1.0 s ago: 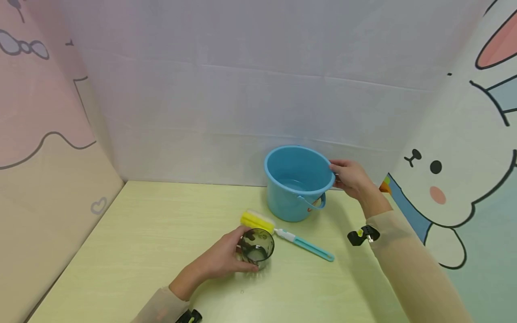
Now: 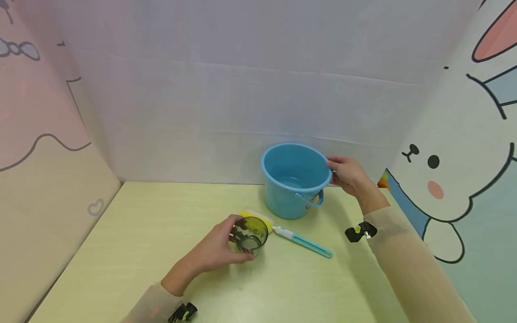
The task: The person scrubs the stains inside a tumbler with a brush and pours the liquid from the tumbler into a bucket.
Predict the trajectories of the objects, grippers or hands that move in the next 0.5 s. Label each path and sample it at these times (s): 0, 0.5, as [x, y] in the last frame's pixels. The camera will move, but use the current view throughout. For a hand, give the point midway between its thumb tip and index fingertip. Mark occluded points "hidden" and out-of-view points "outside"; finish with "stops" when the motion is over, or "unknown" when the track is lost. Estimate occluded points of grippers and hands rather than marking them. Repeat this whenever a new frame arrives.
smoky translucent glass tumbler: [250, 235] [242, 223]
left hand: [249, 239] [241, 226]

